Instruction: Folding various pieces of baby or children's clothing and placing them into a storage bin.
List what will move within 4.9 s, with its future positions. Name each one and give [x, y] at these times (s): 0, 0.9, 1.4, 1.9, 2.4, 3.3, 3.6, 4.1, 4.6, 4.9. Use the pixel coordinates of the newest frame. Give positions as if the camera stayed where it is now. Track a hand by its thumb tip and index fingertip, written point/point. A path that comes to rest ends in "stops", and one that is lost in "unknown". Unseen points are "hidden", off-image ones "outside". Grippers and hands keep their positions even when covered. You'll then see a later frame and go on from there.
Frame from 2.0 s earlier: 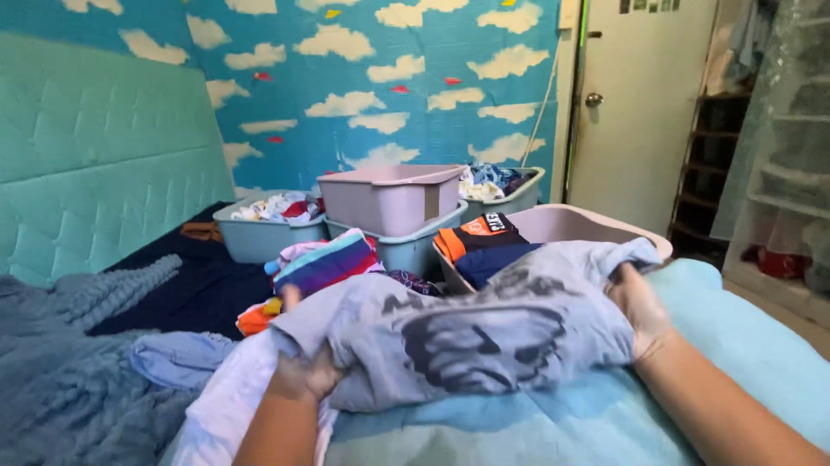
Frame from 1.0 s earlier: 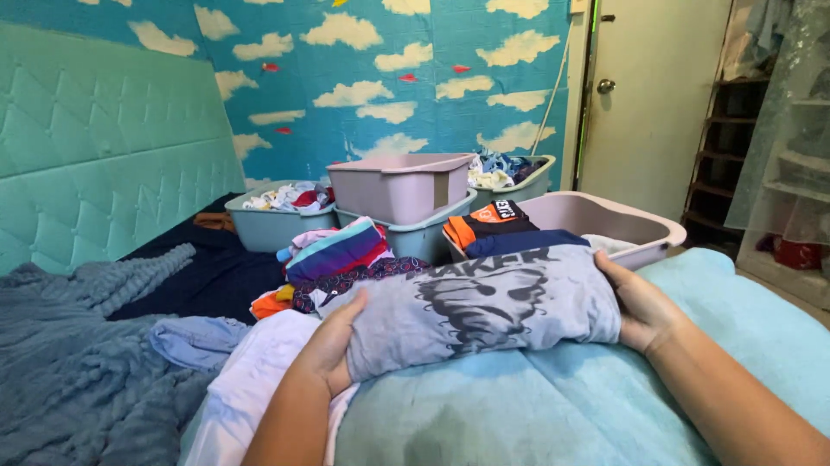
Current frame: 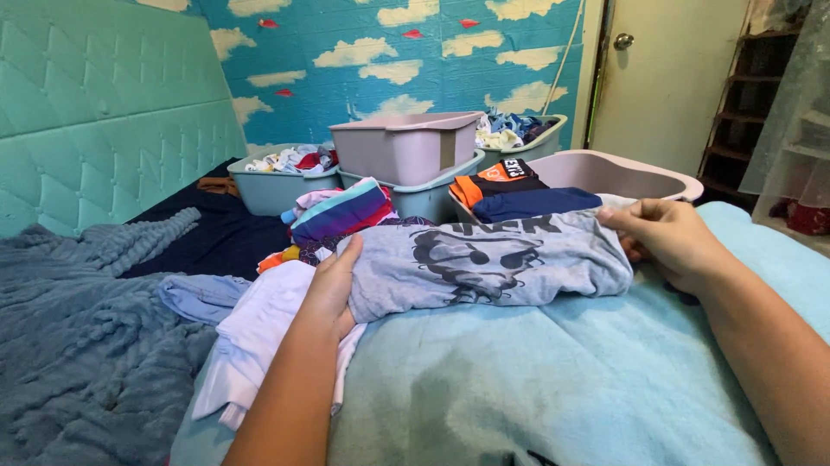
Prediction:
gray T-shirt with tornado print: [482, 264] [483, 263] [487, 258] [493, 238] [489, 184] [483, 118] [498, 196] [507, 170] [483, 149] [484, 136]
left hand: [357, 236]/[379, 238] [356, 234]/[382, 239] [346, 231]/[374, 236] [363, 201]/[390, 211] [344, 130]/[359, 131] [299, 27]/[301, 41] [347, 114]/[350, 120] [435, 40]/[416, 35] [329, 64]/[321, 64] [290, 47]/[288, 64]
right hand: [608, 214]/[612, 229] [607, 232]/[596, 223] [628, 210]/[627, 216] [620, 180]/[600, 194] [651, 89]/[634, 98] outside [639, 67]/[629, 85] [580, 16]/[578, 13] [630, 61]/[624, 54] [661, 17]/[649, 35]

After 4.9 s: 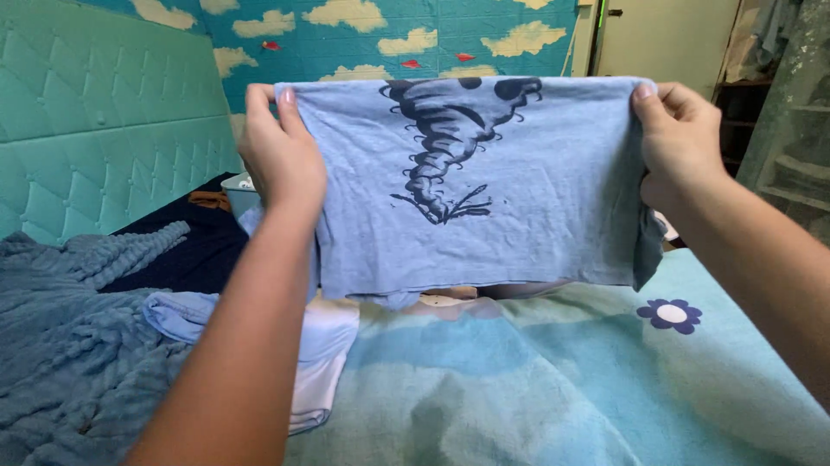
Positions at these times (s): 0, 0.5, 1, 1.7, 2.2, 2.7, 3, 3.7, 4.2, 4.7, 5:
gray T-shirt with tornado print: [473, 184] [481, 185] [506, 219] [491, 198] [507, 203] [567, 250] [565, 250] [482, 212] [514, 248] [507, 304] [530, 284]
left hand: [290, 92]/[287, 106] [279, 96]/[271, 102] [363, 100]/[367, 100] [311, 121]/[309, 125] [281, 124]/[286, 108] [504, 101]/[522, 103] [502, 101]/[525, 100] [405, 75]/[393, 78] [431, 123]/[415, 136] [428, 196]/[437, 210] [455, 240]/[460, 230]
right hand: [642, 84]/[631, 100] [689, 84]/[680, 104] [683, 80]/[658, 102] [673, 96]/[662, 107] [718, 95]/[697, 88] [543, 97]/[536, 106] [529, 108]/[541, 98] [563, 188]/[561, 176] [596, 170]/[560, 176] [568, 231]/[525, 243] [576, 226]/[536, 234]

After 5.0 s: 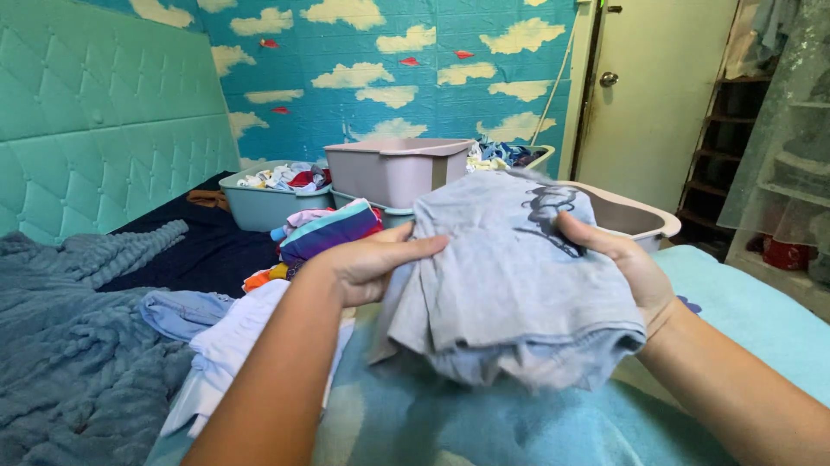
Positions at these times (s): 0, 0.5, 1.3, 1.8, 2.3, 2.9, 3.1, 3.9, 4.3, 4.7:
gray T-shirt with tornado print: [512, 278] [515, 263] [439, 276] [456, 357] [463, 353] [415, 354] stops
pale pink garment: [382, 277] [382, 277] [382, 277] [382, 277] [382, 277] [382, 277] [384, 274] [387, 171] [427, 187] [494, 309]
left hand: [444, 236]/[450, 226] [419, 206]/[423, 216] [401, 238]/[422, 250] [428, 311]/[415, 297] [464, 368]/[438, 320] [466, 362]/[435, 315] [465, 363]/[434, 315] [407, 208]/[435, 243] [331, 206]/[414, 213] [379, 245]/[429, 273]
right hand: [563, 220]/[524, 229] [569, 197]/[516, 203] [497, 222]/[460, 237] [500, 323]/[484, 324] [496, 329]/[501, 302] [406, 280]/[402, 278] [408, 286]/[409, 282] [449, 153]/[410, 131] [476, 182]/[442, 179] [484, 374]/[443, 356]

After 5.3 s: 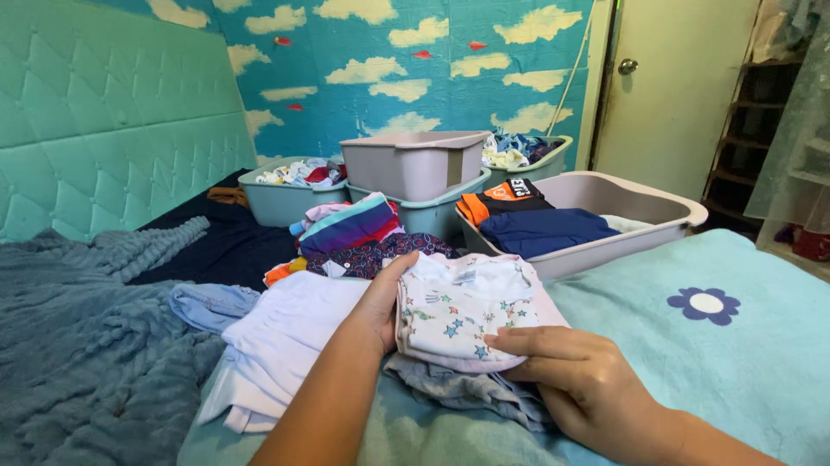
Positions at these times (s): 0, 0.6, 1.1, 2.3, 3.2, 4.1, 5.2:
pale pink garment: [542, 313] [491, 353] [491, 353] [491, 353] [491, 353] [477, 223] [480, 370]
white star-print baby garment: [464, 306] [465, 299] [470, 303] [473, 162] [482, 285] hidden [456, 298]
left hand: [415, 253]/[449, 268] [401, 245]/[398, 237] [439, 326]/[443, 320] [427, 128]/[436, 136] [439, 370]/[448, 298] [409, 171]/[425, 194] [480, 317]/[458, 274]
right hand: [541, 384]/[513, 373] [555, 328]/[543, 299] [540, 344]/[514, 336] [545, 129]/[532, 144] [560, 349]/[524, 295] [545, 195]/[526, 206] [474, 296]/[466, 278]

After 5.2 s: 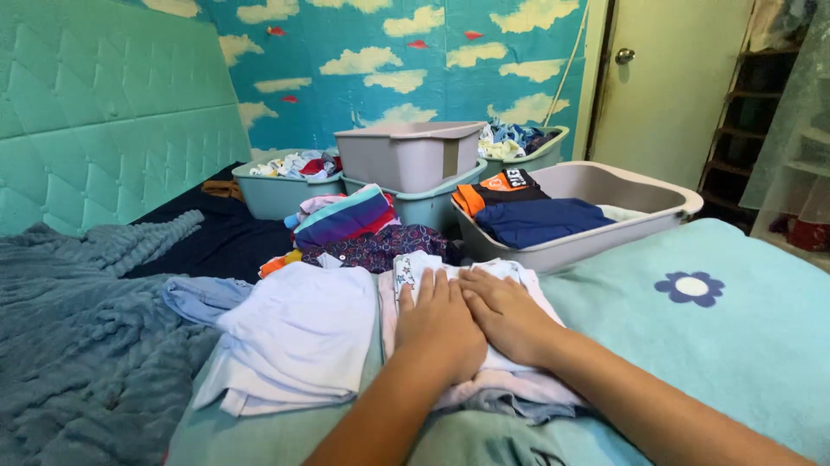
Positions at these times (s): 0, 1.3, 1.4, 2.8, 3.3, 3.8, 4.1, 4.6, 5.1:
gray T-shirt with tornado print: [512, 406] [512, 406] [512, 406] [512, 406] [512, 406] [512, 406] [512, 406] [512, 406] [497, 387]
pale pink garment: [499, 381] [499, 381] [499, 381] [499, 381] [499, 381] [499, 381] [499, 381] [499, 381] [491, 361]
white star-print baby garment: [460, 278] [460, 278] [460, 278] [460, 278] [460, 278] [460, 278] [460, 278] [460, 278] [408, 319]
white shorts: [301, 334] [296, 339] [296, 339] [482, 300] [472, 302] [467, 291] [467, 291] [474, 299] [475, 295]
left hand: [473, 316]/[451, 272] [280, 295]/[272, 341] [283, 294]/[275, 336] [447, 271]/[464, 269] [450, 281]/[422, 255] [466, 287]/[455, 268] [456, 284]/[442, 263] [449, 287]/[400, 304] [442, 261]/[449, 283]
right hand: [467, 294]/[459, 276] [472, 293]/[468, 269] [472, 293]/[468, 269] [542, 229]/[486, 257] [498, 284]/[494, 270] [467, 306]/[456, 282] [480, 296]/[481, 266] [502, 292]/[549, 270] [504, 276]/[499, 297]

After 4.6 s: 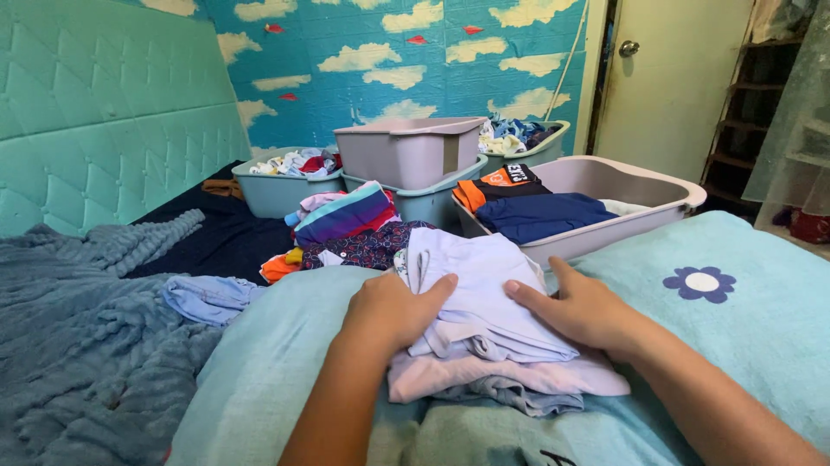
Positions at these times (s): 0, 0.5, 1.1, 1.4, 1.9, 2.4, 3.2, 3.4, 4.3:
gray T-shirt with tornado print: [508, 395] [505, 386] [506, 382] [506, 369] [504, 349] [486, 260] [473, 252] [474, 257] [444, 210]
pale pink garment: [499, 375] [501, 362] [501, 358] [501, 344] [498, 321] [487, 236] [477, 245] [483, 253] [493, 246]
white star-print baby garment: [402, 265] [413, 318] [416, 323] [413, 319] [409, 304] [412, 238] [412, 233] [416, 237] [569, 167]
white shorts: [480, 295] [481, 291] [483, 276] [479, 268] [474, 247] [452, 188] [459, 184] [464, 186] [507, 160]
left hand: [454, 283]/[405, 300] [448, 257]/[455, 279] [447, 266]/[460, 278] [437, 256]/[460, 269] [426, 239]/[458, 248] [423, 190]/[450, 199] [434, 181]/[458, 198] [436, 181]/[462, 198] [489, 151]/[499, 172]
right hand: [509, 288]/[557, 266] [511, 272]/[505, 293] [526, 260]/[502, 284] [535, 251]/[510, 271] [540, 230]/[494, 265] [521, 147]/[467, 189] [484, 186]/[469, 198] [492, 189]/[480, 212] [542, 162]/[523, 175]

